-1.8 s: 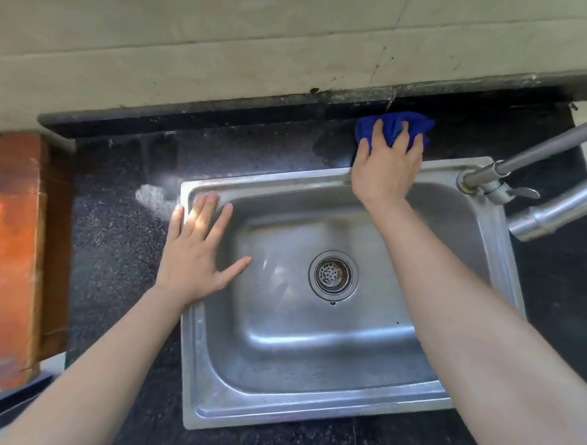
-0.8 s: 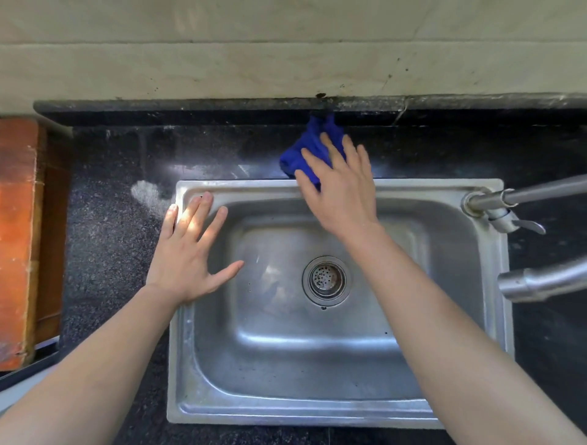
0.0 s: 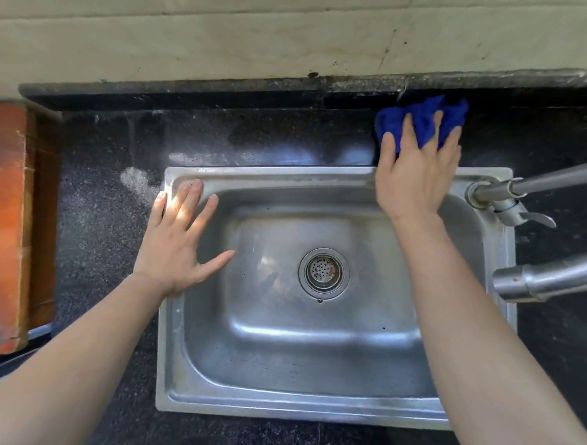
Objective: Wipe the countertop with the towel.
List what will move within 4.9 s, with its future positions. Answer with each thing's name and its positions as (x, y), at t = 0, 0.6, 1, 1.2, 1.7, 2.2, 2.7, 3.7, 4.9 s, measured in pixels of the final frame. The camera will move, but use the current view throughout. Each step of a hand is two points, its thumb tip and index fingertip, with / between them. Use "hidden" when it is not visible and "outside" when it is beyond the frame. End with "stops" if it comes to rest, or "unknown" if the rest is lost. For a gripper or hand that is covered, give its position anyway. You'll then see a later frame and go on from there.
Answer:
blue towel: (420, 124) (358, 132) (276, 132) (163, 141) (204, 128) (202, 129) (153, 130) (158, 128) (77, 138)
left hand: (229, 249)/(210, 195) (231, 252)/(212, 197) (148, 257)/(133, 204) (69, 257)/(49, 210) (67, 253)/(48, 202) (71, 253)/(51, 205) stops
right hand: (395, 137)/(417, 118) (339, 158)/(356, 133) (249, 157)/(267, 130) (148, 171)/(158, 143) (174, 136)/(201, 115) (192, 138)/(209, 117) (121, 141)/(144, 121) (136, 143)/(157, 119) (68, 159)/(78, 133)

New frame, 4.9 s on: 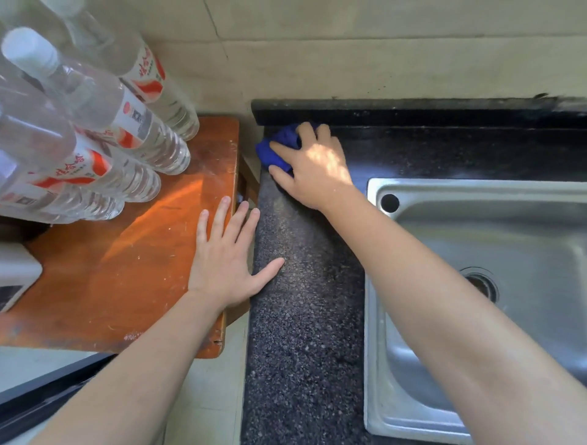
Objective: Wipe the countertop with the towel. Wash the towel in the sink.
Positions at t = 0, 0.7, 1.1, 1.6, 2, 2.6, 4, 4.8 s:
blue towel: (286, 149) (261, 144) (395, 138) (326, 190) (296, 222) (340, 195) outside outside
left hand: (281, 256)/(253, 211) (282, 255)/(254, 210) (282, 256)/(253, 211) (280, 255)/(253, 209) (256, 240)/(230, 199) (258, 333)/(243, 288) outside outside
right hand: (278, 167)/(283, 145) (258, 155)/(251, 133) (369, 148)/(378, 130) (320, 200)/(315, 181) (288, 248)/(285, 223) (328, 215)/(333, 188) outside outside

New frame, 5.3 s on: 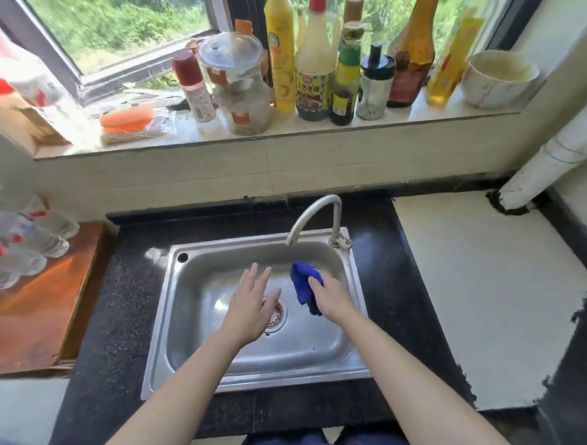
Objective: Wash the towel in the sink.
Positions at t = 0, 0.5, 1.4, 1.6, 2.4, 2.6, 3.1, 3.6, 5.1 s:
blue towel: (306, 286) (306, 289) (279, 270) (278, 271) (281, 267) (287, 261) (295, 270) (289, 270) (296, 266)
left hand: (276, 288)/(268, 267) (274, 292)/(260, 268) (268, 276)/(273, 269) (267, 275)/(272, 266) (269, 271)/(275, 263) (266, 271)/(270, 262) (277, 261)/(283, 267) (262, 255)/(269, 258) (287, 262)/(288, 250)
right hand: (314, 277)/(305, 274) (317, 277)/(309, 275) (326, 249)/(341, 235) (329, 247)/(339, 233) (292, 262)/(283, 274) (293, 261)/(291, 251) (301, 266)/(298, 263) (305, 274)/(305, 272) (310, 252)/(306, 249)

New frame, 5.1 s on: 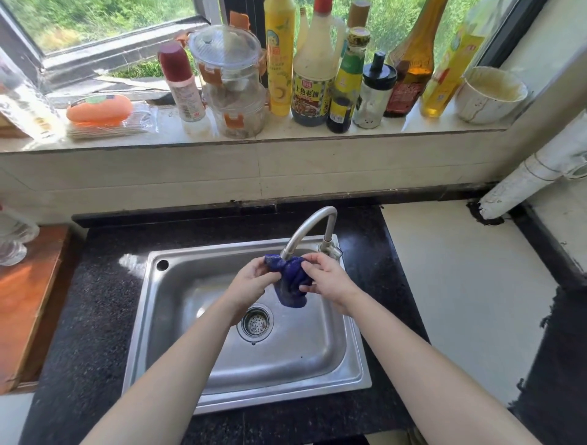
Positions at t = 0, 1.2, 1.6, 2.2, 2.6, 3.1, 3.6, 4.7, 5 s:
blue towel: (290, 279) (277, 292) (272, 291) (284, 284) (264, 300) (275, 285) (274, 286) (271, 292) (270, 302)
left hand: (281, 276)/(281, 263) (266, 262)/(279, 267) (255, 246)/(271, 259) (275, 277)/(279, 281) (265, 260)/(259, 282) (273, 274)/(273, 271) (274, 271)/(281, 273) (269, 294)/(272, 282) (269, 292)/(258, 285)
right hand: (304, 264)/(299, 261) (297, 266)/(288, 272) (277, 270)/(271, 280) (303, 260)/(294, 262) (276, 263)/(270, 270) (296, 261)/(295, 254) (285, 266)/(297, 264) (273, 257)/(269, 266) (295, 258)/(284, 275)

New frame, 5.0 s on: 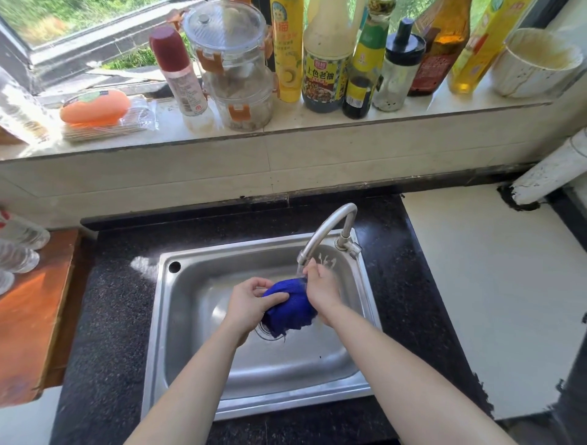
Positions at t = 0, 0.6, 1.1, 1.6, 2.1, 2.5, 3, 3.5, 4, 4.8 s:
blue towel: (288, 307) (292, 281) (288, 284) (292, 278) (285, 283) (291, 281) (289, 284) (289, 285) (290, 286) (284, 289)
left hand: (287, 297)/(275, 289) (284, 278)/(287, 271) (277, 279)/(269, 266) (272, 266)/(271, 262) (270, 270)/(272, 266) (279, 268)/(285, 271) (283, 279)/(284, 271) (277, 271)/(281, 265) (277, 255)/(277, 262) (283, 266)/(292, 271)
right hand: (312, 258)/(302, 277) (286, 257)/(289, 262) (302, 264)/(296, 269) (305, 261)/(294, 267) (288, 262)/(289, 269) (294, 270)/(301, 260) (296, 275)/(298, 269) (297, 272)/(299, 274) (307, 282)/(293, 275) (305, 279)/(298, 273)

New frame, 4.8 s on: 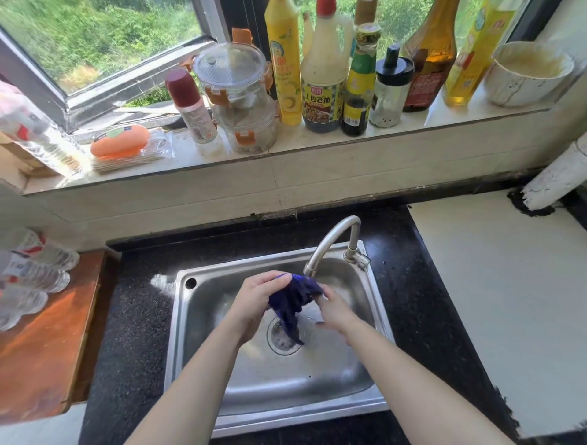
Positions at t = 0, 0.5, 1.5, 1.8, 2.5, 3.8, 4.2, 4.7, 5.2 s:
blue towel: (293, 301) (313, 299) (293, 314) (301, 306) (309, 306) (292, 311) (286, 317) (282, 324) (280, 339)
left hand: (290, 278)/(298, 283) (286, 288)/(292, 290) (272, 289)/(277, 290) (282, 283)/(293, 286) (301, 297)/(304, 292) (288, 309)/(287, 298) (284, 313)/(280, 299) (260, 310)/(269, 306) (233, 305)/(244, 299)
right hand: (314, 291)/(307, 286) (320, 290)/(319, 291) (309, 313)/(297, 303) (312, 315)/(297, 299) (318, 291)/(318, 282) (357, 259)/(358, 255) (356, 268)/(369, 248) (309, 294)/(306, 304) (331, 308)/(334, 319)

